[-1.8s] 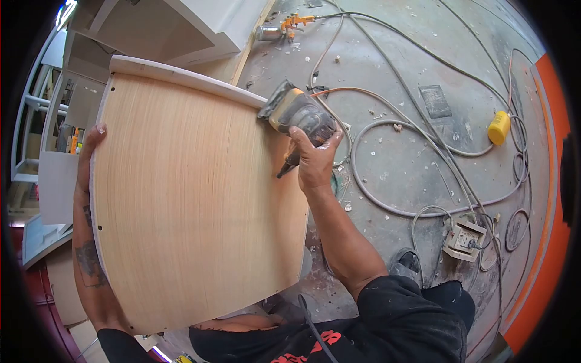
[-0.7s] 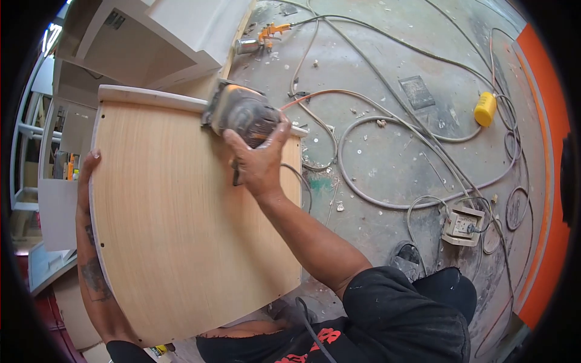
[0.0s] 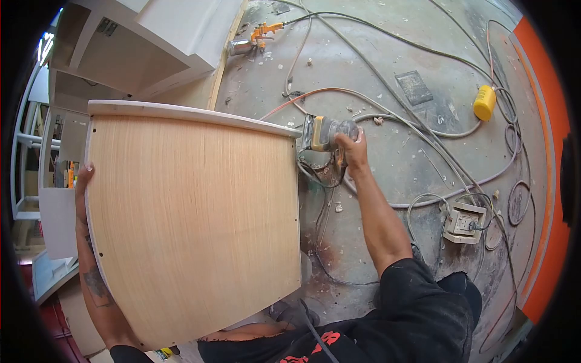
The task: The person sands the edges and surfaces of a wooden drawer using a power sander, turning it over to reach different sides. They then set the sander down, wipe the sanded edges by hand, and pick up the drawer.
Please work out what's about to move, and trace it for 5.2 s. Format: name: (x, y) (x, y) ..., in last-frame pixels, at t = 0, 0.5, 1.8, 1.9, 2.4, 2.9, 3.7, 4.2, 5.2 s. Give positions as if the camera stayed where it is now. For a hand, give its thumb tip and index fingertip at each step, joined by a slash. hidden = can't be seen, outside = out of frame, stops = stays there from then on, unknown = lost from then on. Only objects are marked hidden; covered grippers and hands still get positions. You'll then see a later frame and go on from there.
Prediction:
white wooden drawer with plywood bottom: (191, 220) (186, 215) (187, 215) (185, 215) (175, 229) (171, 225) stops
orange and grey power sander: (327, 133) (296, 121) (315, 133) (326, 135) (321, 137) (311, 146) (283, 144) stops
right hand: (337, 132)/(344, 125) (302, 115)/(316, 98) (322, 137)/(336, 112) (330, 143)/(346, 118) (327, 153)/(344, 127) (308, 175)/(320, 151) (281, 177)/(284, 157) (285, 177)/(290, 156) (280, 177)/(288, 152)

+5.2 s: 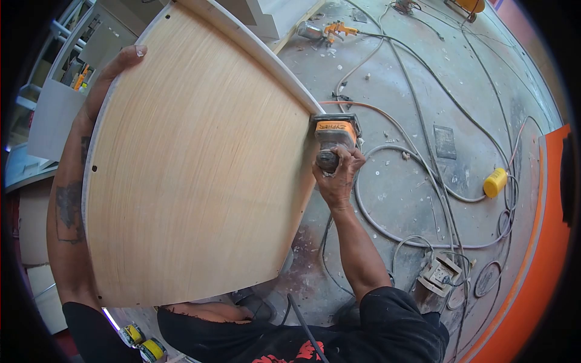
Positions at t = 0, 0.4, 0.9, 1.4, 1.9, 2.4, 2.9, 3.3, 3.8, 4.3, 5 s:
white wooden drawer with plywood bottom: (198, 165) (198, 165) (194, 163) (192, 162) (194, 163) (185, 164) (186, 164) (180, 165) (181, 171) (179, 168) (193, 154)
orange and grey power sander: (335, 138) (323, 120) (315, 110) (317, 111) (320, 111) (296, 86) (265, 53) outside outside (315, 98) (272, 41)
left hand: (141, 48)/(147, 60) (144, 43)/(155, 54) (147, 45)/(156, 55) (146, 45)/(157, 52) (148, 43)/(157, 51) (146, 45)/(157, 53) (145, 50)/(164, 44) (147, 49)/(162, 38) (152, 44)/(164, 32) (144, 54)/(159, 49) (143, 44)/(161, 37)
right hand: (312, 166)/(334, 147) (303, 153)/(324, 131) (293, 145)/(314, 122) (294, 145)/(316, 122) (296, 146)/(317, 125) (272, 127)/(294, 96) (240, 107)/(258, 60) (200, 21)/outside (198, 16)/outside (315, 127)/(336, 93) (286, 47)/(305, 10)

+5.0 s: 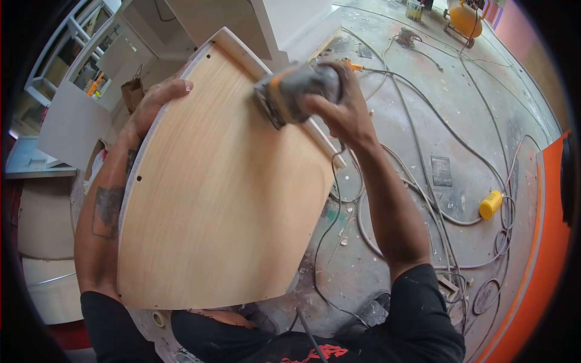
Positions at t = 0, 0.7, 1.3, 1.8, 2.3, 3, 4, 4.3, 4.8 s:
white wooden drawer with plywood bottom: (225, 181) (231, 182) (236, 188) (237, 192) (239, 190) (240, 190) (236, 192) (241, 198) (244, 195)
orange and grey power sander: (295, 93) (304, 106) (355, 167) (331, 133) (354, 161) (358, 166) (393, 149) (409, 227) (412, 245)
left hand: (188, 83)/(197, 74) (190, 81)/(205, 96) (186, 85)/(184, 97) (190, 85)/(189, 97) (192, 84)/(192, 99) (190, 80)/(192, 95) (190, 82)/(204, 93) (196, 81)/(207, 89) (195, 83)/(210, 85)
right hand: (308, 101)/(322, 66) (310, 111)/(327, 78) (365, 166)/(374, 157) (340, 138)/(350, 113) (362, 164)/(370, 151) (356, 176)/(375, 168) (401, 152)/(418, 130) (417, 223)/(425, 201) (418, 243)/(428, 225)

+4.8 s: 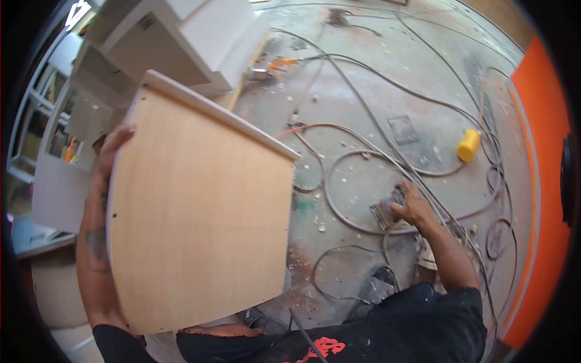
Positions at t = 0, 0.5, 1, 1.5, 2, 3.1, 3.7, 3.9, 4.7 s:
white wooden drawer with plywood bottom: (198, 205) (180, 209) (190, 212) (187, 214) (178, 228) (170, 242) (171, 240) (171, 240) (195, 212)
orange and grey power sander: (388, 210) (388, 216) (384, 220) (383, 224) (382, 223) (377, 230) stops
left hand: (130, 126)/(147, 124) (142, 115)/(140, 104) (171, 118)/(164, 95) (138, 191)/(153, 175) (139, 249)/(151, 228) (140, 269)/(143, 259) (124, 225)/(120, 199) (132, 222)/(119, 166) (195, 64)/(198, 52)
right hand: (392, 206)/(399, 184) (390, 215)/(396, 186) (388, 218)/(393, 189) (389, 220)/(392, 191) (391, 218)/(394, 195) (386, 227)/(387, 201) stops

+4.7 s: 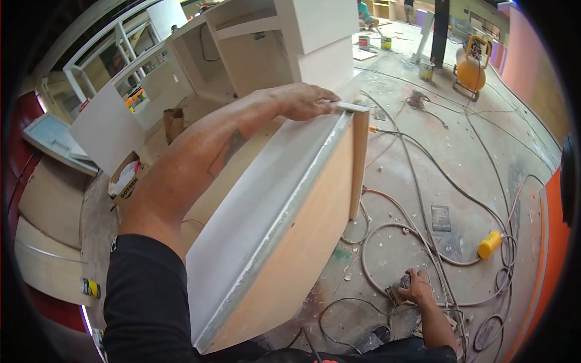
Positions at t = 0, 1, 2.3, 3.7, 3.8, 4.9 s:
white wooden drawer with plywood bottom: (277, 218) (274, 230) (320, 204) (271, 176) (272, 176) (307, 166)
orange and grey power sander: (399, 289) hidden hidden (280, 309) (280, 309) (402, 291)
left hand: (337, 112)/(334, 100) (287, 129)/(279, 116) (297, 142)/(302, 152) (248, 139)/(240, 123) (247, 135)/(239, 120) (248, 125)/(260, 126)
right hand: (400, 292)/(410, 272) (337, 273)/(339, 245) (333, 104)/(361, 88) (235, 118)/(249, 92) (238, 115)/(256, 90) (400, 295)/(416, 274)

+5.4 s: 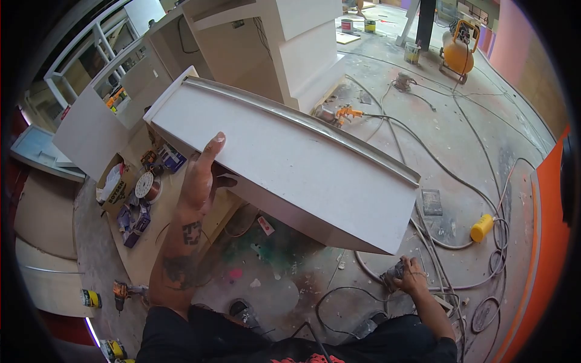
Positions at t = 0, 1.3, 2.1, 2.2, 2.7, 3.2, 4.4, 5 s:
white wooden drawer with plywood bottom: (289, 165) (282, 164) (282, 164) (282, 164) (270, 156) (277, 154) (256, 154) (272, 155)
orange and grey power sander: (394, 275) (391, 276) (456, 203) (468, 196) (460, 211) (383, 219) (278, 184) (340, 201)
left hand: (216, 134)/(229, 140) (212, 210)/(181, 167) (194, 330)/(194, 333) (187, 325)/(187, 328) (171, 146)/(156, 114) (174, 124)/(177, 124) (178, 123)/(180, 116) (178, 124)/(179, 117)
right hand: (395, 281)/(403, 258) (396, 281)/(403, 260) (465, 215)/(481, 200) (479, 208)/(499, 192) (453, 242)/(484, 154) (301, 212)/(289, 136) (199, 192)/(182, 146) (273, 224)/(257, 163)

